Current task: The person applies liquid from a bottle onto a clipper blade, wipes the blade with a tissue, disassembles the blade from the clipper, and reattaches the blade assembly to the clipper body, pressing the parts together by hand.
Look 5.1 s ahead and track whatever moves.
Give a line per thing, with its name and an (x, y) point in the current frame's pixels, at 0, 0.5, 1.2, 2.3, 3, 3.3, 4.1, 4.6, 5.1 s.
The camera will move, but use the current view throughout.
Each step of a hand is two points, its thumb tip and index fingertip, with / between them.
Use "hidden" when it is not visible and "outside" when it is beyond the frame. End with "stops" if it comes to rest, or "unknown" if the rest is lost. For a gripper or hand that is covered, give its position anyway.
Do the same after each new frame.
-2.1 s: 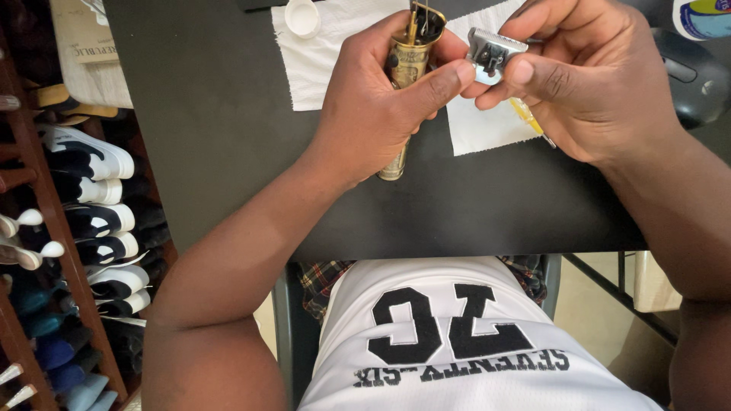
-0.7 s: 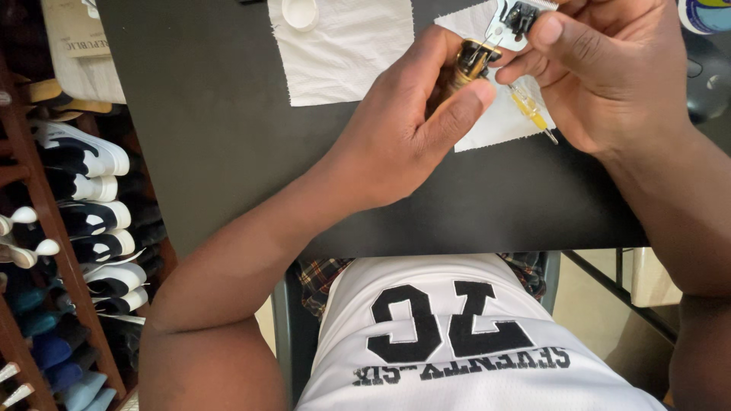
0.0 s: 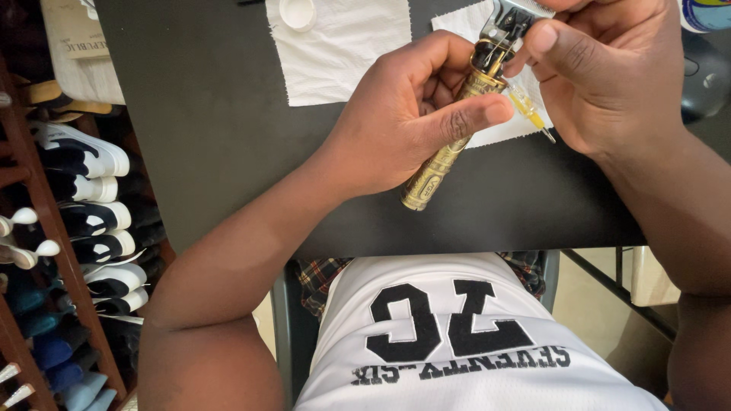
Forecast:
silver clipper blade assembly: (513, 22) (516, 25) (515, 29) (518, 29) (518, 30) (520, 31) (524, 39) stops
left hand: (502, 115)/(478, 89) (503, 115)/(486, 86) (501, 113)/(487, 83) (501, 110)/(486, 87) (501, 113)/(484, 87) (503, 115)/(485, 89) (506, 122)/(486, 94) (508, 122)/(481, 106) (510, 112)/(487, 100)
right hand: (543, 30)/(549, 21) (542, 37)/(549, 24) (535, 44)/(545, 20) (538, 45)/(552, 23) (538, 47)/(554, 26) (541, 45)/(556, 28) (548, 60)/(545, 33) (545, 56)/(549, 38) (545, 54)/(547, 41)

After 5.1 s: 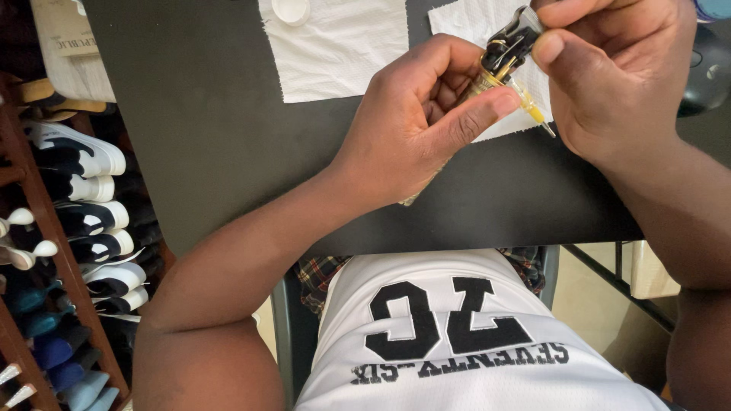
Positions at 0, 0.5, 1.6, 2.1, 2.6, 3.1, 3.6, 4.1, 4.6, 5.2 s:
gold hair clipper body: (455, 128) (450, 124) (444, 117) (447, 102) (441, 98) stops
silver clipper blade assembly: (521, 32) (518, 30) (516, 24) (516, 31) (511, 39) (509, 51) (511, 53) (505, 35) (505, 31) (499, 26)
left hand: (510, 105)/(486, 93) (504, 106)/(482, 94) (501, 109)/(473, 79) (501, 115)/(473, 75) (499, 117)/(465, 64) (495, 121)/(464, 57) (495, 120)/(468, 58) (496, 112)/(468, 54) stops
right hand: (545, 45)/(547, 32) (537, 43)/(545, 30) (548, 38)/(553, 28) (543, 45)/(550, 32) (536, 40)/(546, 31) (536, 58)/(555, 42) (527, 50)/(556, 43) (528, 47)/(547, 36) (538, 47)/(540, 41) (524, 42)/(532, 34)

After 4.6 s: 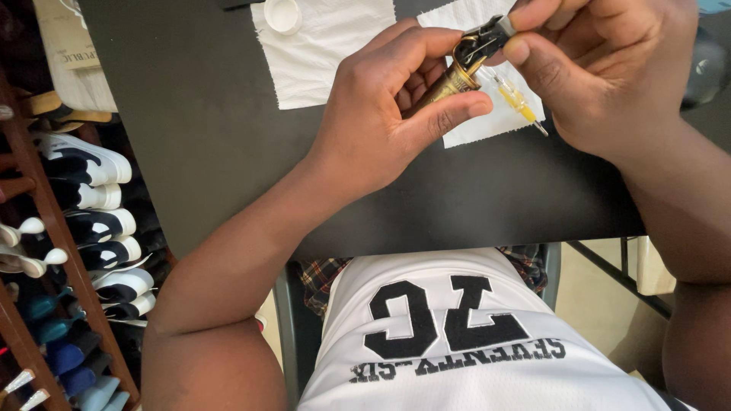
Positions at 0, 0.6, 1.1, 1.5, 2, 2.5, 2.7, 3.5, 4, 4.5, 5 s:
gold hair clipper body: (432, 98) (431, 98) (432, 98) (431, 99) (431, 98) (433, 100) (434, 102) (434, 111) (431, 122) stops
left hand: (486, 109)/(461, 56) (485, 109)/(459, 57) (485, 111)/(461, 56) (485, 113)/(460, 54) (484, 111)/(459, 60) (482, 100)/(460, 63) (482, 99)/(463, 66) (481, 97)/(468, 75) (480, 97)/(469, 68) (481, 101)/(470, 75) (485, 110)/(469, 76)
right hand: (528, 47)/(530, 42) (513, 43)/(521, 35) (517, 46)/(522, 41) (515, 51)/(524, 43) (521, 53)/(527, 44) (510, 46)/(519, 38) (512, 49)/(517, 35) (511, 51)/(517, 40) (528, 44)/(513, 38) (524, 46)/(512, 39) (516, 47)/(516, 49)

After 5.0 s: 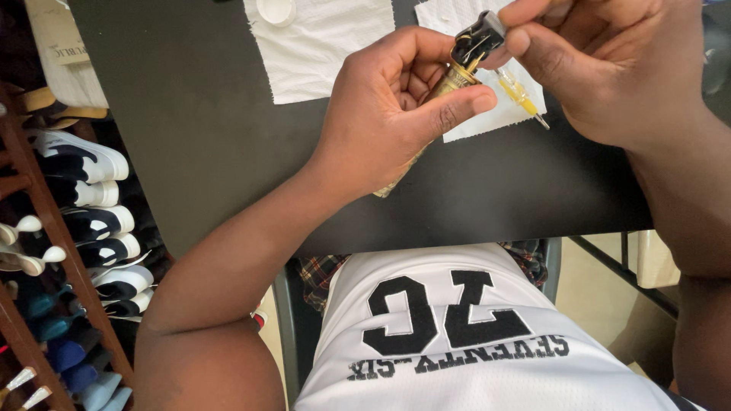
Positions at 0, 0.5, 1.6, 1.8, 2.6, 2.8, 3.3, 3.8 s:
gold hair clipper body: (431, 114) (436, 100) (430, 100) (427, 99) (420, 104) stops
silver clipper blade assembly: (485, 30) (490, 34) (477, 64) (480, 67) (474, 104) (472, 105) (473, 100) (471, 96)
left hand: (485, 103)/(468, 68) (486, 109)/(465, 60) (485, 115)/(446, 63) (487, 117)/(447, 66) (484, 147)/(471, 72) (478, 147)/(478, 65) (476, 142)/(473, 73) (470, 141)/(466, 71)
right hand: (517, 37)/(517, 39) (519, 34)/(509, 36) (495, 55)/(502, 55) (487, 52)/(490, 60) (489, 121)/(480, 103) (490, 119)/(479, 105) (491, 117)/(483, 103) (489, 105)/(479, 98)

